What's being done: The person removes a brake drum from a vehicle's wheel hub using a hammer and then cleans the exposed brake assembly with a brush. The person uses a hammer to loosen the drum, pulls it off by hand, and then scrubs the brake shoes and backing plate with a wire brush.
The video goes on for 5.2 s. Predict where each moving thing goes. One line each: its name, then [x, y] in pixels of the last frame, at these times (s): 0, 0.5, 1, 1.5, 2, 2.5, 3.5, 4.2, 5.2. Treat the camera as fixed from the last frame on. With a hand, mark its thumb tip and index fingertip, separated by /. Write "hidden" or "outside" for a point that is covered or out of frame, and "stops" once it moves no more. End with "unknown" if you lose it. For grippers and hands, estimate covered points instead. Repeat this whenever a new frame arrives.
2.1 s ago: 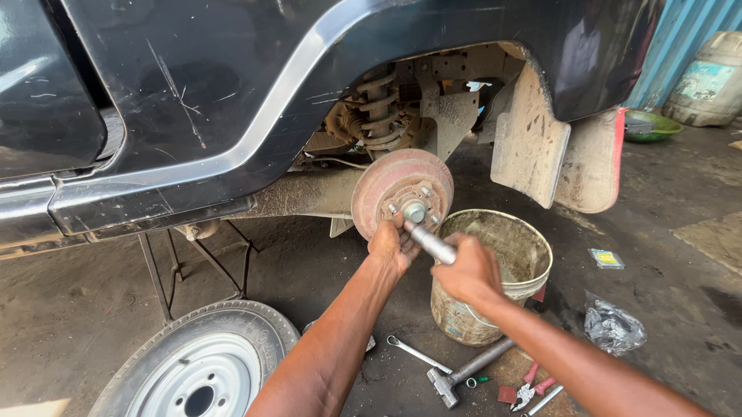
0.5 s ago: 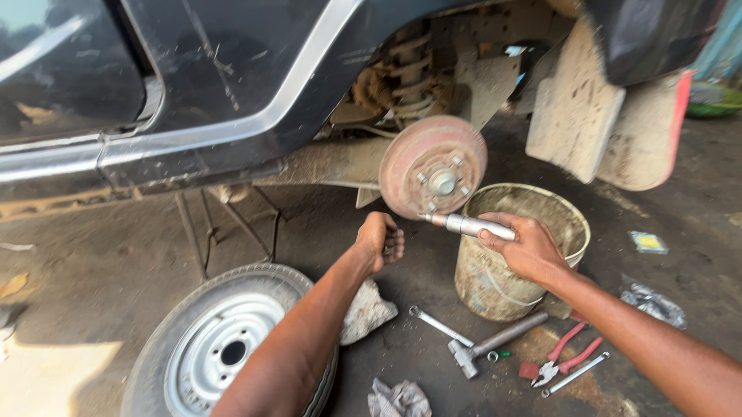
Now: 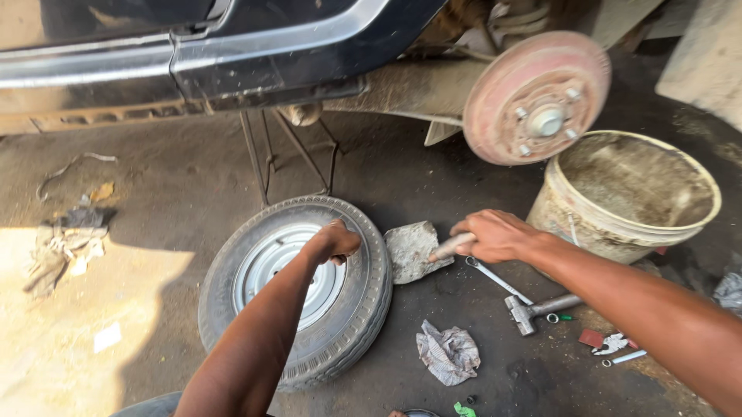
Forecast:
steel hammer with metal handle: [545, 308] [545, 308] [545, 308] [545, 308] [545, 308] [545, 308] [545, 308] [545, 308] [570, 327]
silver cylindrical impact driver: [456, 244] [384, 212] [369, 219] [346, 226] [361, 230] [407, 238] [653, 337] outside outside
left hand: [348, 241]/[348, 250] [321, 249]/[318, 261] [337, 244]/[333, 243] [345, 205]/[344, 215] [384, 218]/[369, 230] [430, 229]/[409, 234] [592, 293]/[586, 294] [537, 307]/[526, 302] [491, 289]/[484, 278]
right hand: [462, 252]/[457, 237] [390, 221]/[393, 202] [374, 231]/[376, 213] [404, 244]/[405, 223] [402, 249]/[402, 242] [430, 201]/[430, 196] [646, 327]/[644, 305] [734, 383]/[731, 380] [566, 330]/[562, 316]

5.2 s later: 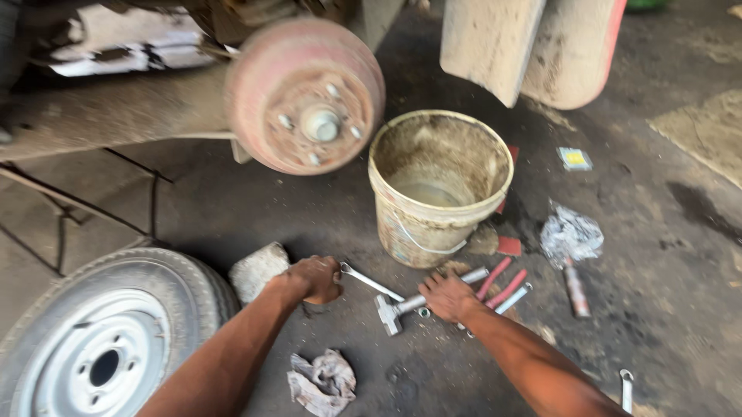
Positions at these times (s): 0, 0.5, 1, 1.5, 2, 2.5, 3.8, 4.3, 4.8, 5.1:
rusty red brake drum: [307, 98] [307, 98] [323, 122] [319, 115] [322, 114] [330, 119] [327, 121] [332, 116] [325, 120] [327, 121]
steel hammer with metal handle: [427, 298] [439, 250] [442, 164] [420, 142] [439, 141] [431, 200] [410, 201] [425, 174] [437, 137] [446, 132]
left hand: [338, 290]/[335, 278] [258, 181]/[243, 162] [267, 112]/[246, 106] [253, 92]/[239, 102] [256, 89]/[220, 98] [276, 167]/[269, 167] [255, 110]/[250, 114] [256, 165]/[255, 164] [260, 104]/[247, 106] [259, 108]/[251, 115]
right hand: [432, 299]/[428, 286] [438, 270]/[445, 233] [429, 172]/[452, 147] [419, 164]/[440, 144] [443, 157]/[448, 134] [455, 200]/[448, 187] [434, 200]/[430, 197] [439, 171]/[441, 168] [439, 141]/[446, 140] [460, 151]/[452, 144]

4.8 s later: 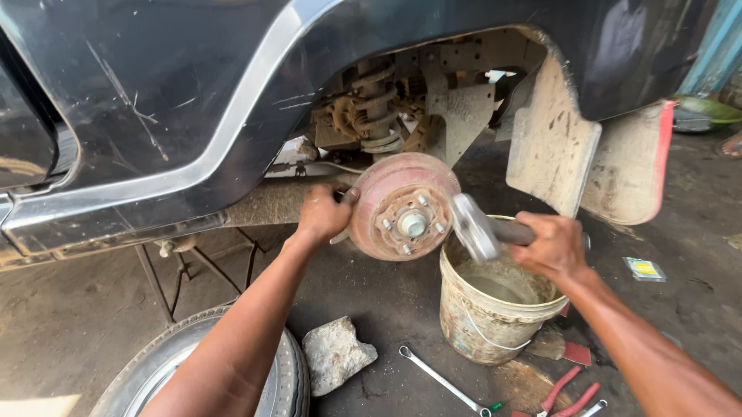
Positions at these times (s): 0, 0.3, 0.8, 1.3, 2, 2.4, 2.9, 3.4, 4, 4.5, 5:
steel hammer with metal handle: [507, 232] [514, 227] [462, 291] [467, 295] [500, 254] [510, 255] [441, 239] [432, 242] [488, 251] [501, 212] [504, 255]
left hand: [358, 193]/[344, 192] [356, 195]/[346, 199] [355, 229]/[347, 220] [358, 200]/[342, 194] [352, 206]/[343, 202] [351, 205]/[337, 199] [351, 204]/[342, 199] [349, 204]/[341, 200] [346, 204]/[340, 199] [343, 206]/[339, 200] [343, 205]/[335, 191]
right hand: [506, 235]/[512, 233] [525, 244]/[517, 237] [476, 281]/[471, 275] [479, 294]/[470, 278] [522, 269]/[510, 250] [526, 264]/[516, 241] [467, 251]/[450, 236] [457, 256]/[446, 241] [477, 230]/[494, 234] [514, 225]/[510, 215] [513, 255]/[510, 251]

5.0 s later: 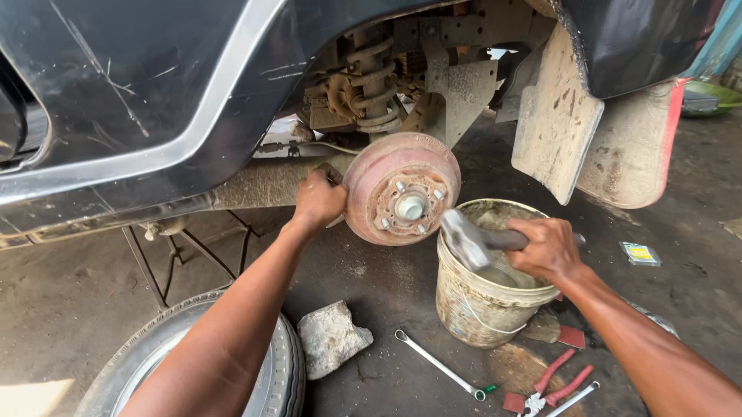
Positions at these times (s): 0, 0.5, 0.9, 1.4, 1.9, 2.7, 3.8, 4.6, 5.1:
steel hammer with metal handle: [501, 240] [507, 233] [453, 250] [441, 230] [492, 207] [496, 243] [463, 257] [514, 237] [446, 252]
left hand: [336, 188]/[328, 174] [339, 187]/[332, 179] [342, 188]/[338, 186] [328, 190]/[334, 188] [330, 192]/[323, 185] [351, 169]/[334, 180] [356, 176]/[339, 182] [351, 177]/[333, 185] [349, 173]/[335, 184]
right hand: [510, 240]/[507, 236] [522, 248]/[511, 224] [475, 247]/[466, 239] [459, 239]/[459, 223] [508, 229]/[495, 216] [509, 256]/[500, 240] [477, 266]/[476, 251] [522, 252]/[517, 231] [465, 240]/[461, 237]

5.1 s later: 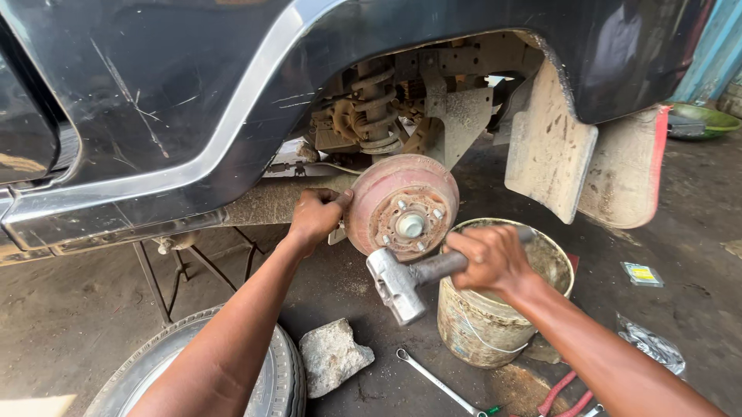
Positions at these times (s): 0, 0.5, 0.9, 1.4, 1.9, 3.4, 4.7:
steel hammer with metal handle: [441, 266] [447, 237] [478, 217] [506, 234] [503, 274] outside outside
right hand: [459, 256]/[456, 253] [471, 248]/[455, 226] [496, 239]/[488, 220] [526, 237]/[520, 234] [530, 285]/[505, 268] [455, 183]/[458, 194] [456, 185]/[460, 198]

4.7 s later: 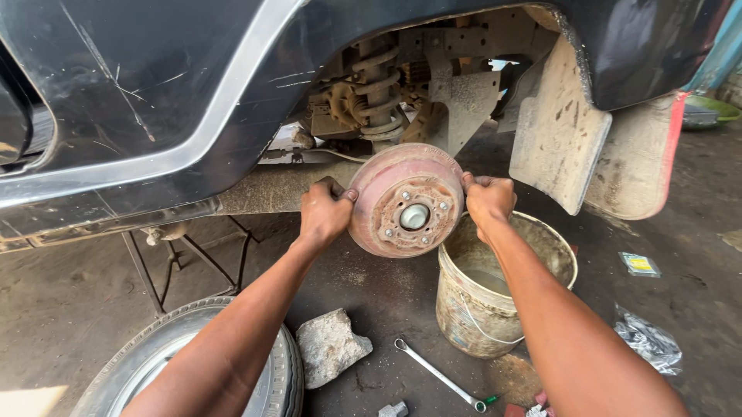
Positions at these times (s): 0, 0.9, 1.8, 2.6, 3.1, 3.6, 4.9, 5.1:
rusty red brake drum: [407, 202] [410, 203] [410, 244] [410, 247] [360, 292] [266, 305] [208, 310] [206, 311]
left hand: [350, 192]/[342, 200] [352, 197]/[341, 195] [344, 228]/[336, 226] [346, 216]/[339, 204] [356, 244]/[344, 254] [284, 271]/[258, 265] [223, 349]/[223, 339] [236, 363]/[227, 342]
right hand: [463, 175]/[468, 188] [466, 171]/[470, 177] [474, 216]/[478, 221] [475, 213]/[481, 225] [424, 261]/[427, 262] [416, 325]/[426, 312] [389, 320]/[397, 308] [387, 318]/[397, 308]

